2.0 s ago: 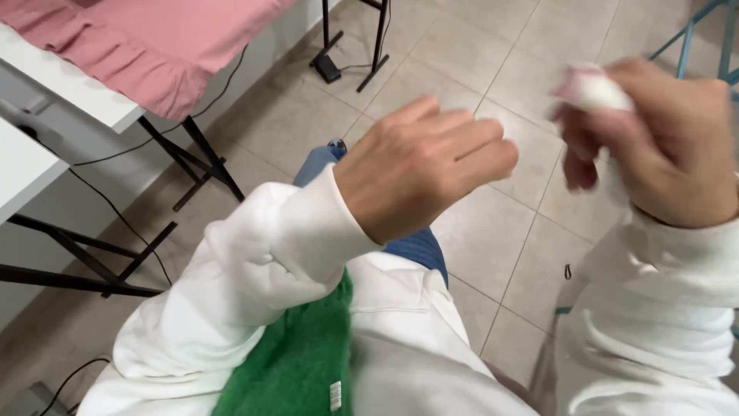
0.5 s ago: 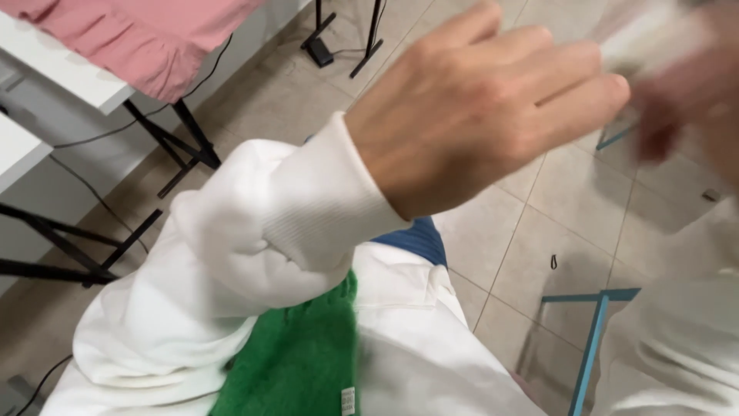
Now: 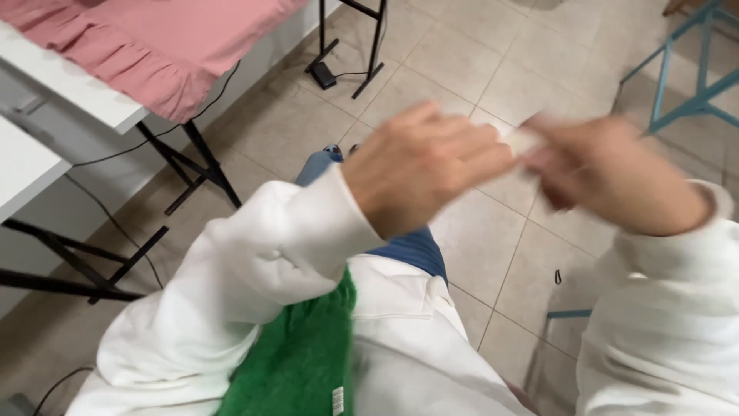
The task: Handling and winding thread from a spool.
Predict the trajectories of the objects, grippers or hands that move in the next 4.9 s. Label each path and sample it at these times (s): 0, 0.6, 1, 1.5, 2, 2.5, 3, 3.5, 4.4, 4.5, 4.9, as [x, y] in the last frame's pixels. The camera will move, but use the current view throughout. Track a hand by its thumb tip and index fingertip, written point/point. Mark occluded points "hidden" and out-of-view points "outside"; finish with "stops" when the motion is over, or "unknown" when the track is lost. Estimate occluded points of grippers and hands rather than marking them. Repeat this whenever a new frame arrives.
white thread spool with pink core: [522, 144] [467, 218] [510, 199] [484, 203] [511, 200] [514, 202] [507, 204] [505, 212] [514, 295] [506, 231] [512, 319]
left hand: [482, 167]/[495, 162] [452, 205]/[450, 200] [462, 219]/[468, 217] [468, 224]/[458, 221] [476, 226]/[476, 226] [475, 226]/[476, 227] [483, 231]/[476, 230] [487, 243]/[487, 239] [469, 267]/[474, 269] [470, 278]/[472, 281] [466, 280]/[469, 282]
right hand: [514, 175]/[499, 172] [478, 221]/[460, 217] [515, 215]/[497, 217] [485, 224]/[476, 198] [511, 236]/[491, 217] [521, 242]/[498, 218] [518, 243]/[500, 221] [518, 250]/[493, 229] [516, 298]/[489, 283] [505, 272]/[485, 246] [510, 308]/[491, 287]

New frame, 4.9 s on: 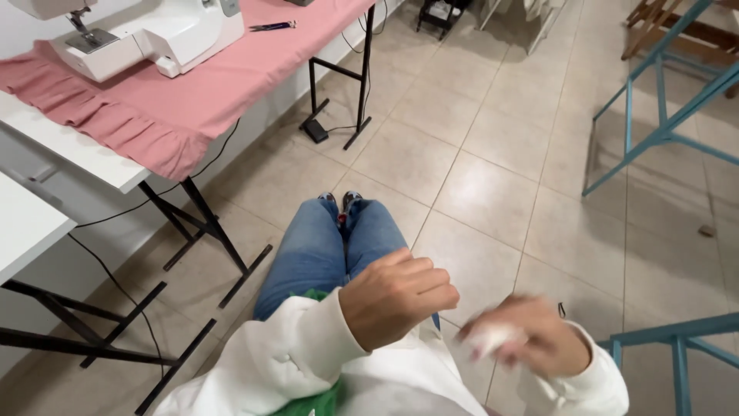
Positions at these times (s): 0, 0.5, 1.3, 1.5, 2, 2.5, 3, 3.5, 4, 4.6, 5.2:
white thread spool with pink core: [493, 340] [488, 373] [498, 322] [478, 349] [477, 352] [471, 346] [483, 332] [486, 313] [481, 296] [484, 363] [517, 319]
left hand: [437, 302]/[440, 304] [440, 308]/[444, 313] [441, 314]/[444, 316] [449, 320]/[450, 321] [449, 317]/[452, 318] [447, 322]/[451, 320] [454, 324]/[455, 323] [453, 329]/[453, 327] stops
right hand: [490, 329]/[471, 311] [496, 358]/[475, 339] [492, 324]/[472, 318] [486, 333]/[470, 318] [486, 333]/[469, 313] [483, 326]/[464, 313] [488, 317]/[470, 309] [493, 319]/[479, 314] [499, 321]/[484, 310] [490, 341]/[470, 320] [497, 325]/[477, 317]

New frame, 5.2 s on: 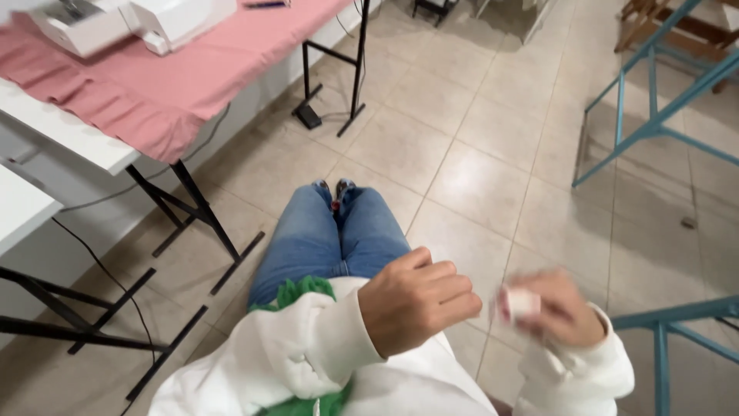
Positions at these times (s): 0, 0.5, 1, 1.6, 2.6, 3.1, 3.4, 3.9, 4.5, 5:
white thread spool with pink core: [520, 303] [513, 290] [511, 300] [485, 286] [507, 266] [506, 277] [497, 276] [498, 274] [486, 346] [526, 275]
left hand: [460, 310]/[461, 312] [461, 308]/[459, 307] [456, 310]/[457, 307] [454, 313]/[456, 308] [458, 316]/[456, 314] [457, 314]/[454, 312] [460, 311]/[456, 311] [458, 317]/[454, 315] [469, 319]/[468, 316] [467, 324]/[463, 322]
right hand: [499, 308]/[479, 300] [493, 309]/[473, 298] [492, 314]/[471, 308] [491, 301]/[475, 295] [506, 304]/[485, 295] [492, 308]/[467, 299] [505, 315]/[484, 301] [495, 311]/[475, 300] [498, 319]/[480, 314] [516, 304]/[493, 299]

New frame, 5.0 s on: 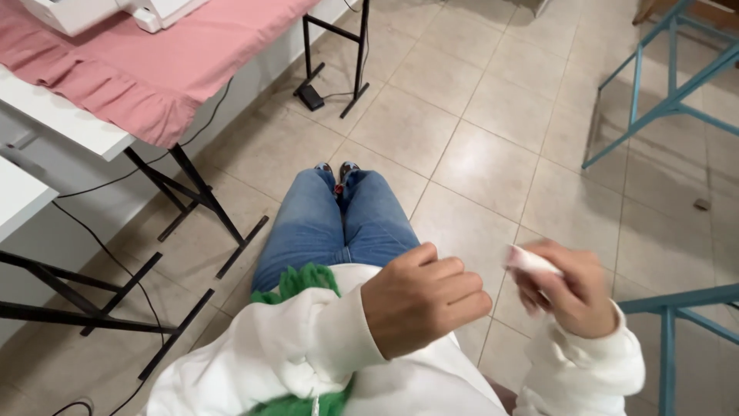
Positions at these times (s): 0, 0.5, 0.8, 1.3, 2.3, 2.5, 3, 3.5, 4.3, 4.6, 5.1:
white thread spool with pink core: [531, 262] [533, 280] [506, 263] [522, 275] [530, 280] [524, 328] [517, 341] [506, 353] [464, 273] [478, 275] [487, 268]
left hand: [468, 311]/[464, 309] [466, 311]/[469, 309] [457, 309]/[459, 308] [466, 316]/[467, 312] [465, 319]/[473, 314] [466, 314]/[473, 312] [467, 315]/[470, 313] [466, 314]/[471, 309] [437, 221]/[435, 221] [437, 231]/[440, 228] [441, 225]/[439, 225]
right hand: [519, 291]/[496, 286] [509, 301]/[488, 293] [516, 304]/[492, 292] [513, 310]/[491, 305] [517, 306]/[496, 307] [527, 322]/[508, 318] [521, 332]/[502, 324] [510, 333]/[497, 326] [481, 253]/[459, 232] [491, 242]/[468, 236] [486, 260]/[470, 248]

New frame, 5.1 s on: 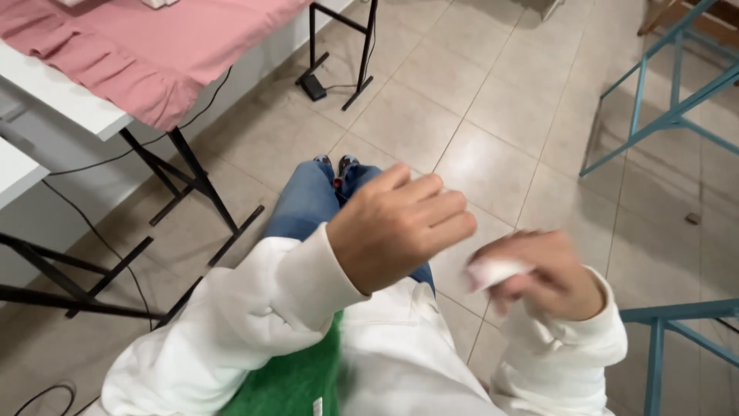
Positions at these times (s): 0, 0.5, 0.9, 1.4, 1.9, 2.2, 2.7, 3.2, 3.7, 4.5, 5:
white thread spool with pink core: [495, 273] [470, 294] [471, 264] [475, 234] [502, 243] [489, 237] [497, 257] [490, 297] [478, 340] [481, 353] [483, 348]
left hand: [453, 228]/[451, 227] [430, 254]/[431, 251] [431, 261]/[426, 259] [442, 277]/[443, 276] [455, 288]/[446, 284] [452, 288]/[444, 284] [448, 287]/[443, 286] [450, 291]/[451, 289] [451, 296]/[452, 293] [456, 301]/[456, 297] [461, 309]/[463, 306]
right hand: [496, 265]/[478, 251] [474, 284]/[459, 267] [468, 265]/[449, 256] [480, 259]/[464, 252] [485, 268]/[466, 265] [481, 270]/[465, 260] [478, 276]/[458, 273] [492, 303]/[472, 301] [486, 322]/[466, 308] [486, 326]/[467, 310] [491, 320]/[472, 301]

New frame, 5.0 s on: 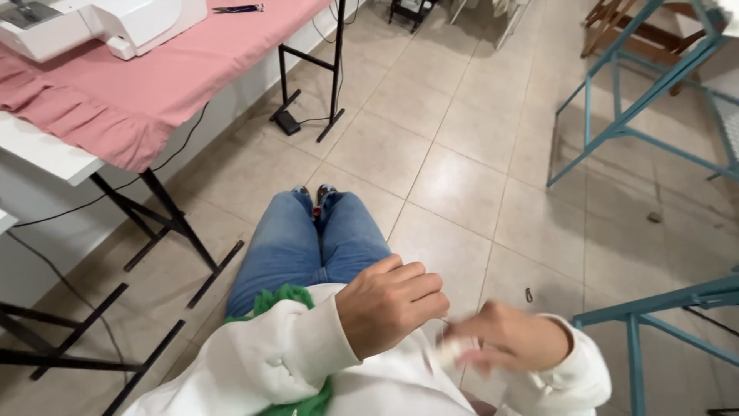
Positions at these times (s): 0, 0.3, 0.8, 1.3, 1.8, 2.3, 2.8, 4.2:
white thread spool with pink core: [457, 349] [459, 350] [450, 290] [474, 267] [480, 296] [481, 314] [465, 334] [471, 267]
right hand: [461, 320]/[443, 305] [463, 331]/[456, 320] [447, 306]/[442, 292] [469, 303]/[453, 286] [467, 313]/[447, 300] [473, 317]/[452, 309] [469, 325]/[451, 316] [467, 296]/[448, 297]

